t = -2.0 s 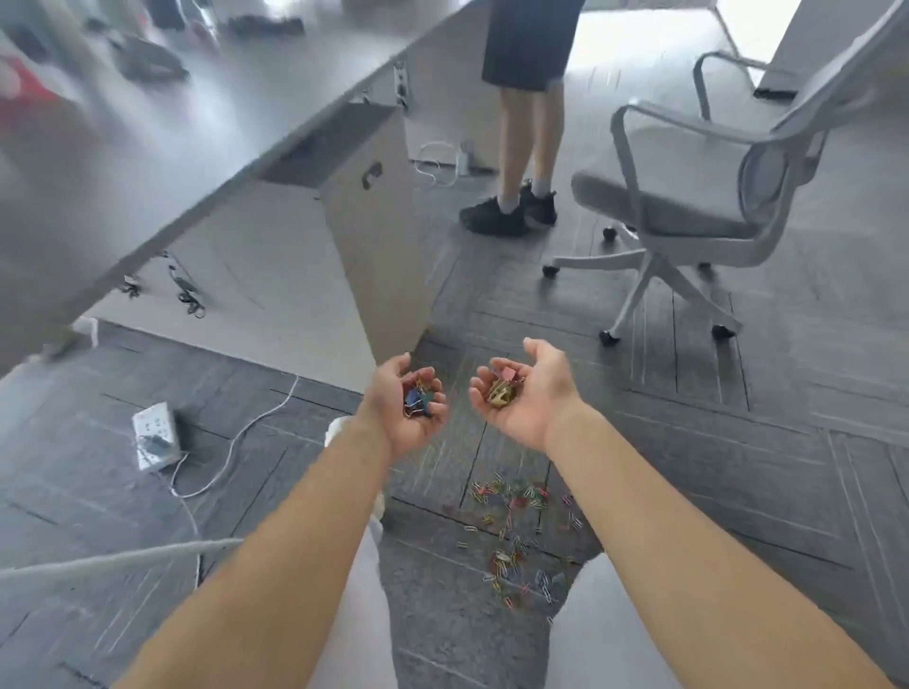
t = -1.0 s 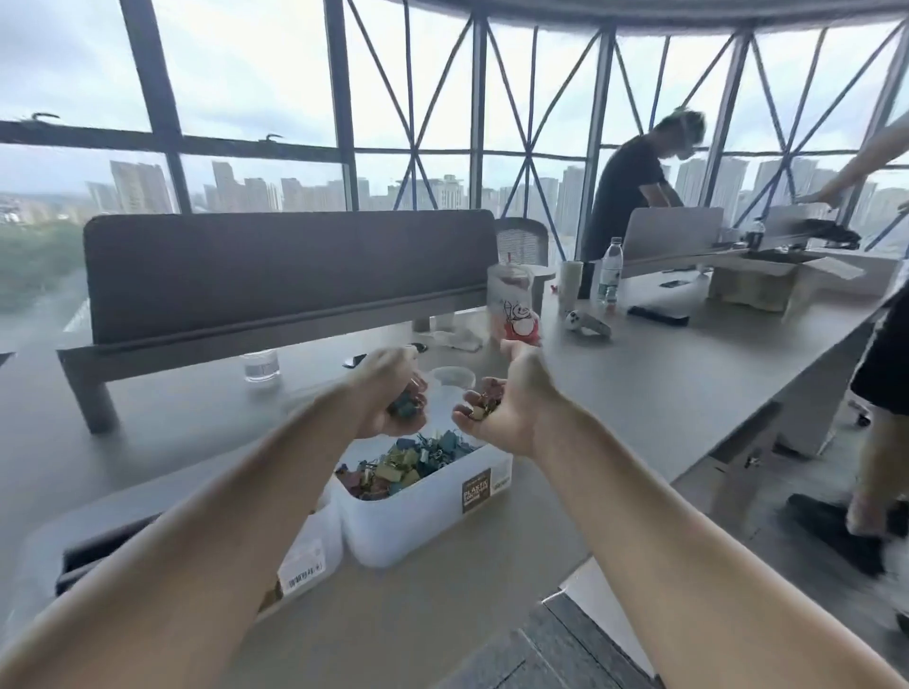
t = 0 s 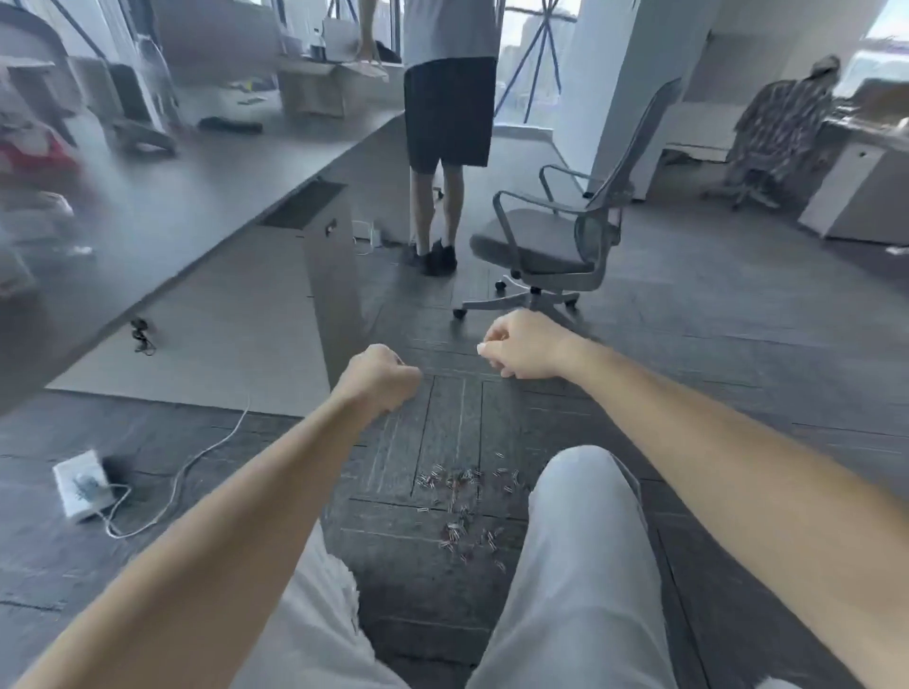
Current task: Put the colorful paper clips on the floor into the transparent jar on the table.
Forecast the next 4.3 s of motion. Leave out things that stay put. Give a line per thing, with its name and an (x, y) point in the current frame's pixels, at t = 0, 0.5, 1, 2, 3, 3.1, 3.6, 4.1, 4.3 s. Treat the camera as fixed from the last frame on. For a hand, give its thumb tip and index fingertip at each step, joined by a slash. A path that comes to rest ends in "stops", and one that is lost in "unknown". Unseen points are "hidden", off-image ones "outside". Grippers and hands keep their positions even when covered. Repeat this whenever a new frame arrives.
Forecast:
left hand: (406, 381)/(410, 391) (430, 357)/(425, 369) (503, 436)/(495, 440) (521, 555)/(490, 527) (510, 519)/(487, 500) (486, 509)/(463, 491) (493, 513)/(470, 497) (470, 497)/(442, 487) (462, 486)/(438, 473)
right hand: (478, 346)/(485, 360) (537, 366)/(541, 370) (583, 433)/(581, 439) (549, 556)/(570, 528) (515, 520)/(521, 503) (530, 506)/(536, 490) (517, 515)/(518, 491) (496, 510)/(501, 484) (513, 506)/(512, 489)

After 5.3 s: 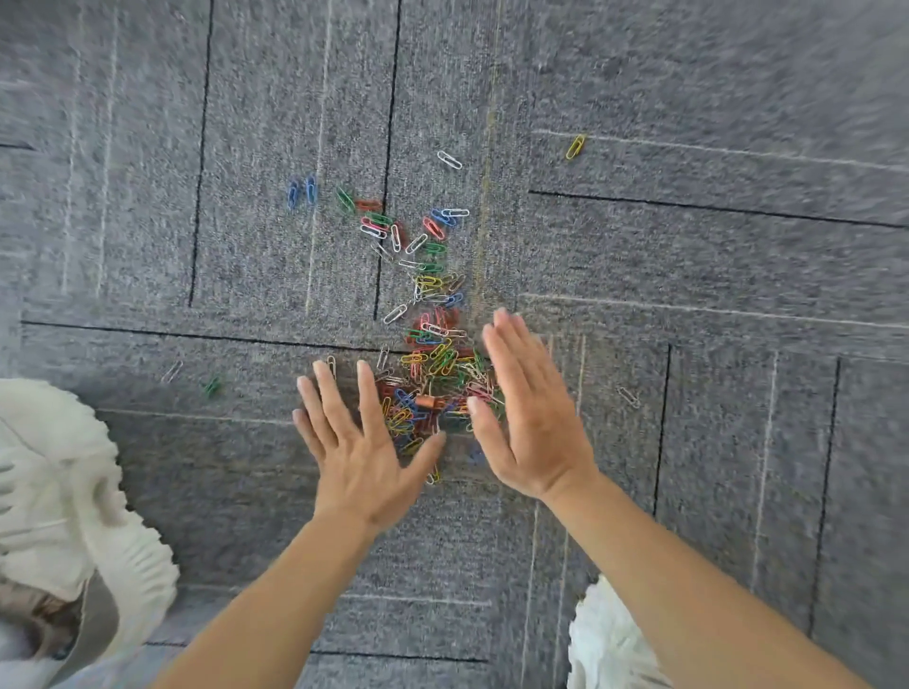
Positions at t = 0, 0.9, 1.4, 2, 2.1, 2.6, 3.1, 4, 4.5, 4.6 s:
large bunch of colorful paper clips: (433, 376) (482, 385) (402, 379) (427, 382) (406, 383) (373, 386) (383, 375) (383, 375) (383, 375) (412, 368)
small orange binder clip: (426, 402) (426, 402) (426, 402) (426, 402) (426, 402) (426, 402) (426, 402) (438, 332) (515, 359) (534, 365)
left hand: (440, 431)/(356, 362) (484, 403)/(476, 343) (347, 342)/(329, 298) (422, 342)/(427, 307) (332, 329)/(338, 303) (298, 331)/(269, 296) (296, 365)/(275, 299) (289, 364)/(274, 297) (419, 393)/(375, 317) (461, 406)/(401, 323)
right hand: (476, 392)/(497, 326) (474, 489)/(533, 371) (378, 412)/(413, 312) (412, 448)/(466, 342) (389, 444)/(426, 334) (373, 407)/(373, 365) (428, 417)/(430, 369) (440, 330)/(436, 325) (521, 284)/(483, 333) (541, 286)/(498, 340)

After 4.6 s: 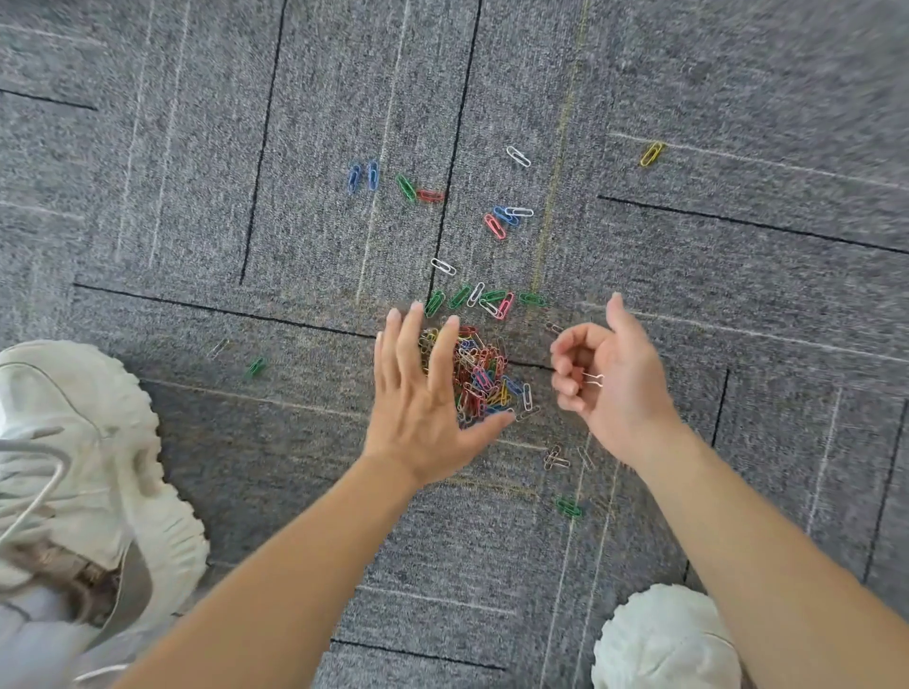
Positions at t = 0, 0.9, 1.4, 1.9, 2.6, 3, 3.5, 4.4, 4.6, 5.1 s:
large bunch of colorful paper clips: (473, 372) (496, 343) (461, 318) (130, 138) hidden hidden hidden hidden hidden hidden
small orange binder clip: (587, 378) (581, 362) (578, 353) hidden hidden hidden hidden hidden hidden hidden
left hand: (507, 412)/(452, 320) (526, 294)/(505, 332) (451, 294)/(453, 297) (194, 122)/(157, 112) unknown
right hand: (606, 297)/(556, 350) (622, 320)/(579, 353) (578, 367)/(560, 359) (463, 230)/(451, 216) unknown

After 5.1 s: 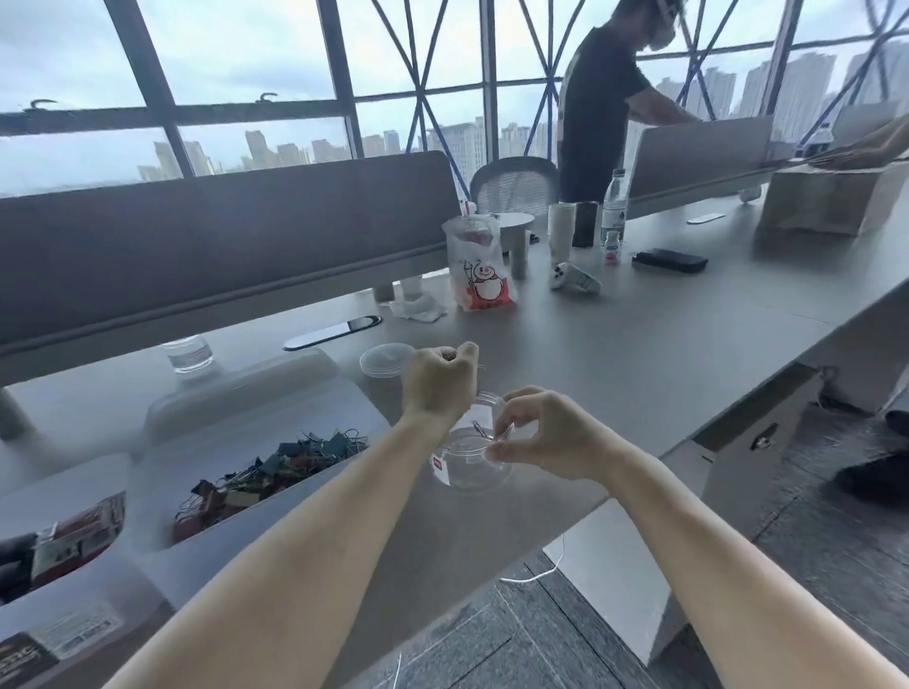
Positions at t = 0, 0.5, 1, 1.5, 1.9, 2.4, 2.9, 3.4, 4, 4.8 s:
large bunch of colorful paper clips: (457, 372) (468, 421) (472, 468) (473, 471) (473, 471) (473, 471) hidden hidden hidden hidden
left hand: (467, 351)/(464, 382) (473, 364)/(472, 395) (490, 392)/(488, 407) (497, 401)/(495, 397) (486, 428)/(479, 409) outside unknown
right hand: (483, 456)/(494, 442) (478, 454)/(493, 436) (481, 456)/(492, 436) (484, 456)/(492, 411) (560, 449)/(568, 424) unknown

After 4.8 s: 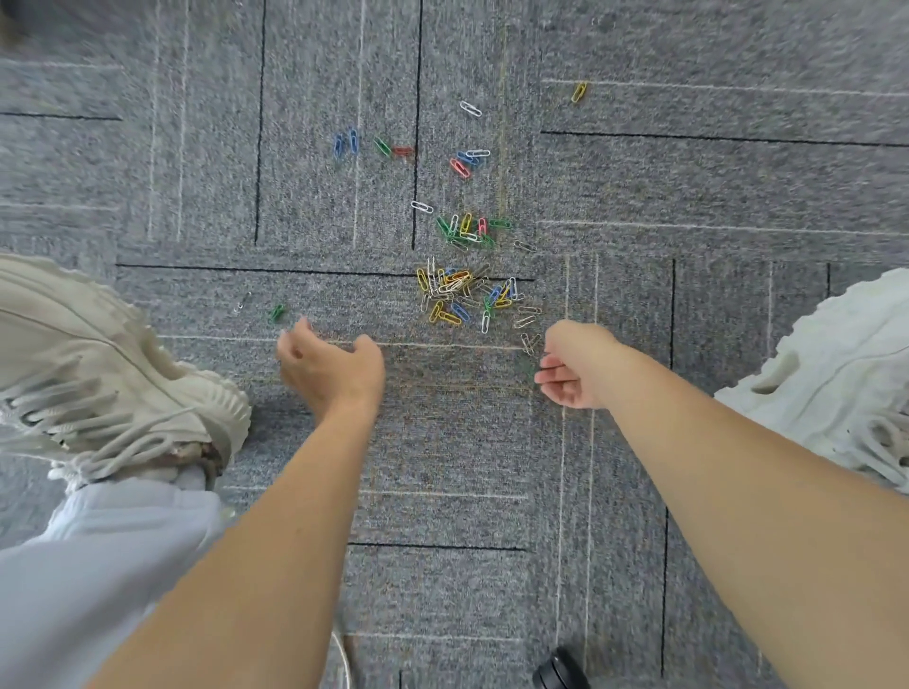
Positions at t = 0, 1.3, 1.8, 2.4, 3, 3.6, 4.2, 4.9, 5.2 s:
small bunch of colorful paper clips: (462, 287) (451, 279) (487, 239) (521, 276) (555, 269) (556, 211) (510, 250) (421, 294) (406, 298)
green paper clip: hidden hidden hidden (590, 237) (590, 237) (590, 237) (587, 236) (576, 252) hidden
left hand: (354, 345)/(305, 322) (453, 281)/(373, 260) (520, 239)/(432, 213) (546, 326)/(488, 253) (577, 275)/(562, 275) (562, 203)/(564, 228) (504, 220)/(512, 227) (442, 282)/(429, 295) (415, 300)/(407, 306)
right hand: (547, 352)/(543, 362) (560, 226)/(540, 223) (586, 254)/(570, 243) (618, 267)/(600, 260) (654, 271)/(638, 257) (630, 274)/(610, 269) (594, 226)/(585, 227) (588, 254)/(579, 245) (596, 262)/(581, 253)

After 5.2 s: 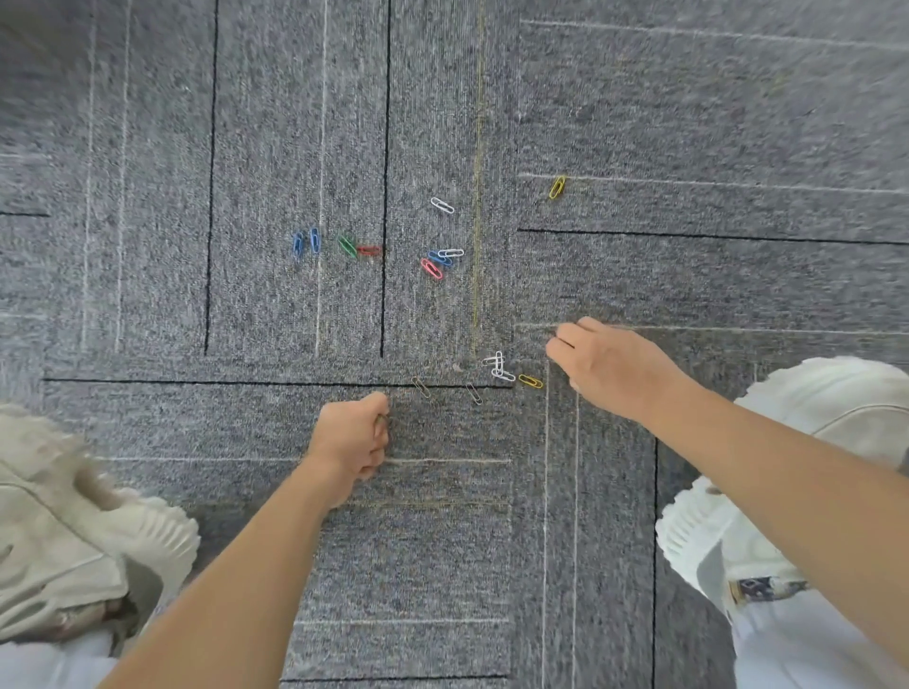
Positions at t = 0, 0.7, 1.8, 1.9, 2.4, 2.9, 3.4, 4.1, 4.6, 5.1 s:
small bunch of colorful paper clips: (372, 430) (375, 424) (347, 415) (350, 429) (376, 364) (361, 353) (352, 352) (352, 351) (336, 354) (339, 353)
yellow paper clip: (530, 381) (527, 382) (503, 355) hidden hidden hidden hidden hidden hidden hidden
few white paper clips: (498, 368) (498, 368) (498, 368) (498, 368) (498, 368) (488, 376) (545, 361) hidden hidden hidden
left hand: (385, 413)/(374, 434) (384, 412)/(380, 423) (385, 399)/(346, 448) (385, 412)/(343, 455) (398, 350)/(365, 394) (389, 340)/(358, 383) (380, 338)/(348, 378) (380, 338)/(351, 380) (369, 342)/(344, 384) (367, 342)/(338, 380)
right hand: (577, 366)/(561, 354) (529, 381)/(545, 366) (511, 387)/(507, 354) (523, 401)/(520, 378) (532, 369)/(518, 378) (486, 377)/(503, 377) (535, 355)/(543, 348) (509, 340)/(496, 361) (473, 344)/(482, 350) (454, 385)/(481, 395)

